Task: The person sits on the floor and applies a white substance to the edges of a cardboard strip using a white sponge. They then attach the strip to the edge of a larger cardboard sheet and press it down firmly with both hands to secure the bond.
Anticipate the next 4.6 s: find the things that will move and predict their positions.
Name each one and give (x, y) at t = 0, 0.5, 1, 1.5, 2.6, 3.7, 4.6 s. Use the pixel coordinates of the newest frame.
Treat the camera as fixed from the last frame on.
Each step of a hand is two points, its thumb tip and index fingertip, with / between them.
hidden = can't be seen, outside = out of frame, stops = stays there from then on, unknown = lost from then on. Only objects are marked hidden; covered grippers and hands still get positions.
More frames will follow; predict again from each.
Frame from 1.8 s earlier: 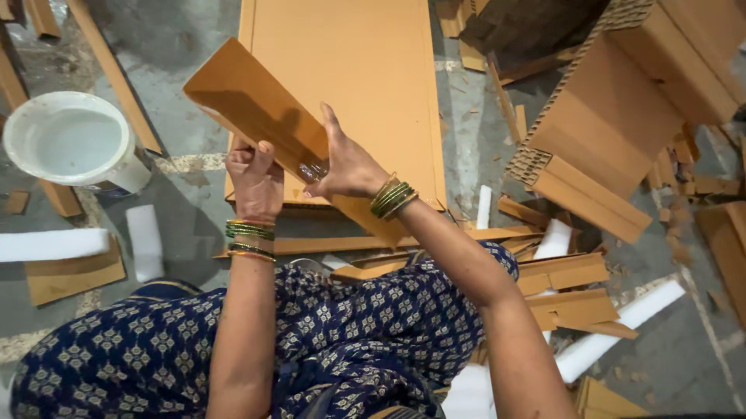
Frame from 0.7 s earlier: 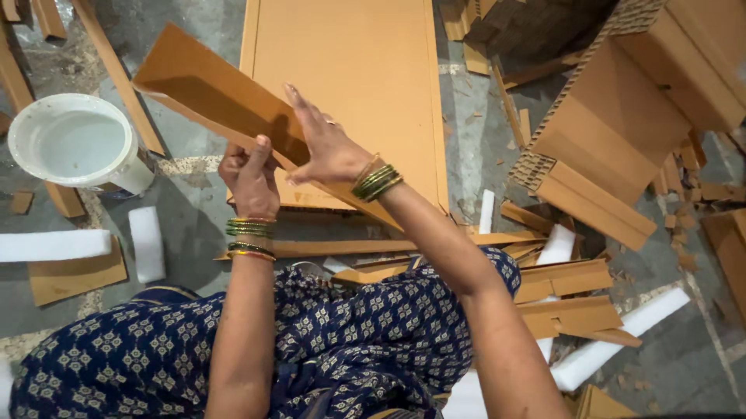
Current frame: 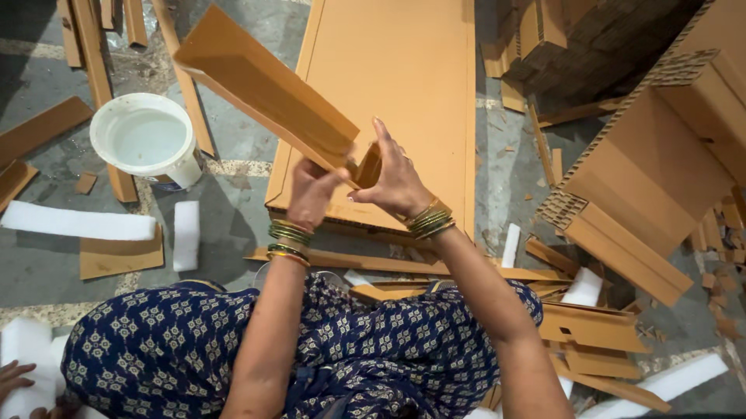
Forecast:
notched glue-coated cardboard edge strip: (317, 137) (315, 137) (310, 134) (276, 138) (297, 154) (307, 166) (319, 150)
plain folded cardboard edge strip: (585, 328) (585, 328) (585, 328) (585, 328) (582, 331) (435, 59) outside
left hand: (339, 167)/(336, 146) (353, 177)/(351, 153) (339, 169)/(337, 150) (276, 171)/(300, 144) (268, 172)/(297, 148) (282, 178)/(307, 160) (297, 163)/(321, 150)
right hand: (352, 201)/(379, 120) (358, 201)/(366, 148) (349, 215)/(369, 136) (352, 225)/(376, 167) (571, 321)/(602, 314) (435, 25)/outside outside

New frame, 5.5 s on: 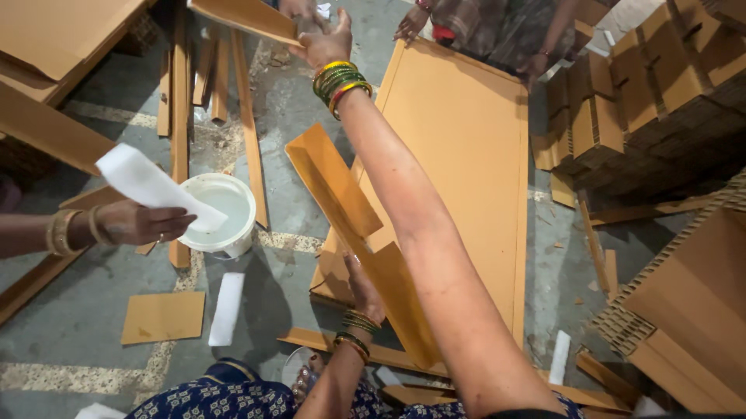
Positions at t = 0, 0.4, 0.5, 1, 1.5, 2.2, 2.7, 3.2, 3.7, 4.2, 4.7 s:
notched glue-coated cardboard edge strip: (364, 239) (359, 232) (352, 231) (344, 207) (350, 207) (393, 224) (388, 230) (412, 266) (411, 324) (399, 348) (400, 327)
left hand: (345, 255)/(370, 244) (336, 251)/(363, 235) (330, 248)/(355, 229) (334, 250)/(366, 232) (337, 255)/(363, 236) (391, 263)/(410, 242) (409, 282)/(415, 266) (339, 259)/(365, 225) (304, 290)/(314, 270) (279, 298)/(291, 303) (289, 287)/(288, 291)
right hand: (302, 36)/(340, 4) (314, 51)/(343, 24) (336, 115)/(353, 80) (401, 342)/(453, 272) (398, 338)/(452, 292) (519, 361)/(512, 335) (533, 342)/(523, 324) (551, 343)/(533, 322) (556, 371)/(549, 358) (543, 379)/(528, 363) (545, 361)/(520, 351)

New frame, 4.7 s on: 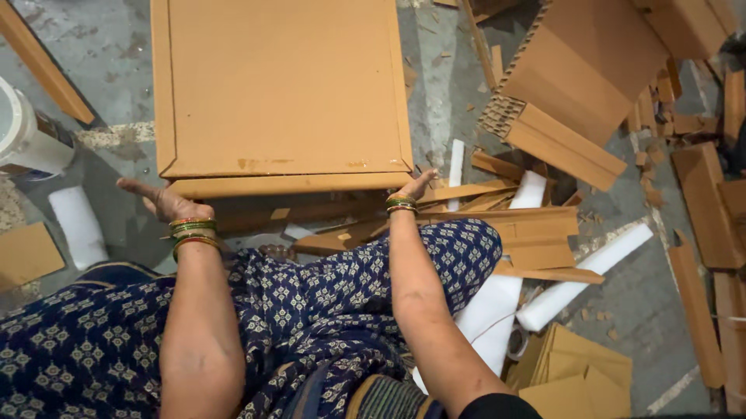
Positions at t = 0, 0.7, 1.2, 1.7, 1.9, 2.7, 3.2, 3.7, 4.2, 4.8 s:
notched glue-coated cardboard edge strip: (289, 184) (294, 176) (293, 173) (292, 169) (294, 168) (290, 163) stops
left hand: (122, 180)/(146, 188) (133, 180)/(141, 186) (134, 174)/(151, 177) (138, 160)/(141, 162) (143, 149)/(137, 164) (151, 128)/(162, 149) (155, 121)/(163, 147) (159, 118)/(166, 146) (165, 132)/(150, 133) (147, 116)/(160, 135)
right hand: (437, 169)/(420, 170) (433, 154)/(417, 161) (427, 152)/(413, 158) (422, 148)/(412, 153) (420, 145)/(411, 156) (431, 139)/(427, 133) (425, 142)/(425, 137) (413, 133)/(421, 129) (414, 138)/(426, 131) (390, 162)/(423, 147)

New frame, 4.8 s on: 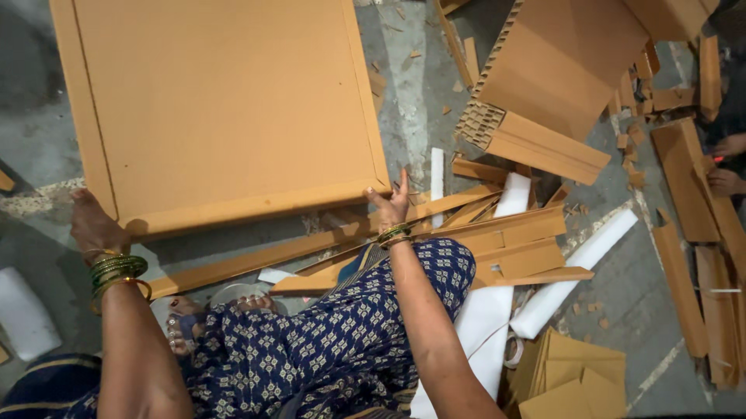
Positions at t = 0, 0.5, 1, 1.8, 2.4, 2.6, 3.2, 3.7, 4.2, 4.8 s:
left hand: (77, 187)/(100, 197) (108, 181)/(102, 202) (126, 185)/(105, 204) (122, 183)/(108, 212) (63, 217)/(107, 196) (82, 199)/(108, 202) (96, 187)/(106, 215) (132, 186)/(95, 204) (151, 185)/(94, 199) (256, 211)/(228, 153)
right hand: (367, 191)/(402, 168) (392, 184)/(406, 176) (394, 181)/(404, 172) (375, 176)/(396, 158) (389, 161)/(390, 168) (388, 158)/(389, 171) (396, 156)/(394, 170) (389, 154)/(386, 159) (384, 159)/(402, 146) (294, 198)/(297, 147)

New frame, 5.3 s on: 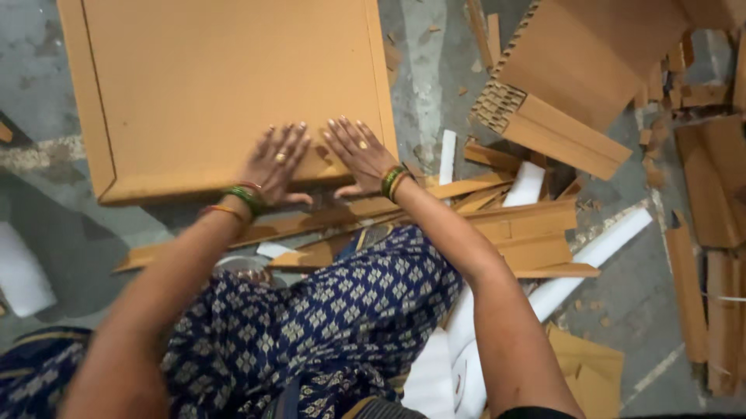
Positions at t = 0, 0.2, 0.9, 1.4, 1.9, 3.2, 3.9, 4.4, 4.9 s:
left hand: (311, 199)/(302, 130) (323, 194)/(312, 122) (220, 208)/(229, 155) (204, 207)/(223, 161) (163, 210)/(72, 157) (143, 175)/(86, 168) (144, 185)/(99, 164) (136, 183)/(96, 168) (131, 166)/(89, 173)
right hand: (332, 196)/(326, 134) (334, 194)/(333, 128) (340, 190)/(331, 139) (338, 187)/(325, 140) (294, 197)/(268, 155) (391, 157)/(405, 150) (383, 158)/(405, 145) (380, 158)/(394, 148) (388, 143)/(415, 148)

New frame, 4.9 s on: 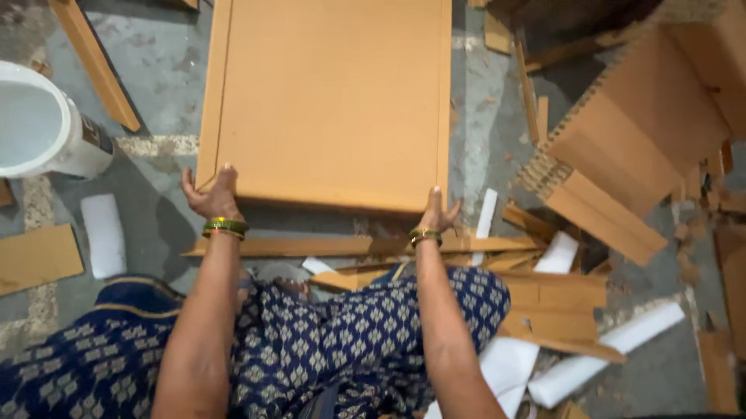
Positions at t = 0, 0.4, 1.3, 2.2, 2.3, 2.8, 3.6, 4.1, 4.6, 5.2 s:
left hand: (225, 166)/(190, 165) (224, 168)/(199, 170) (260, 174)/(243, 195) (312, 203)/(323, 180) (314, 200)/(323, 179) (357, 211)/(371, 188) (374, 219)/(377, 188) (206, 148)/(205, 167) (183, 148)/(194, 169) (188, 149)/(199, 163)
right hand: (439, 189)/(460, 198) (439, 195)/(452, 200) (416, 196)/(415, 202) (359, 203)/(352, 182) (359, 203)/(352, 183) (382, 224)/(388, 183) (411, 215)/(425, 179) (429, 183)/(465, 165) (447, 181)/(466, 173) (469, 193)/(456, 182)

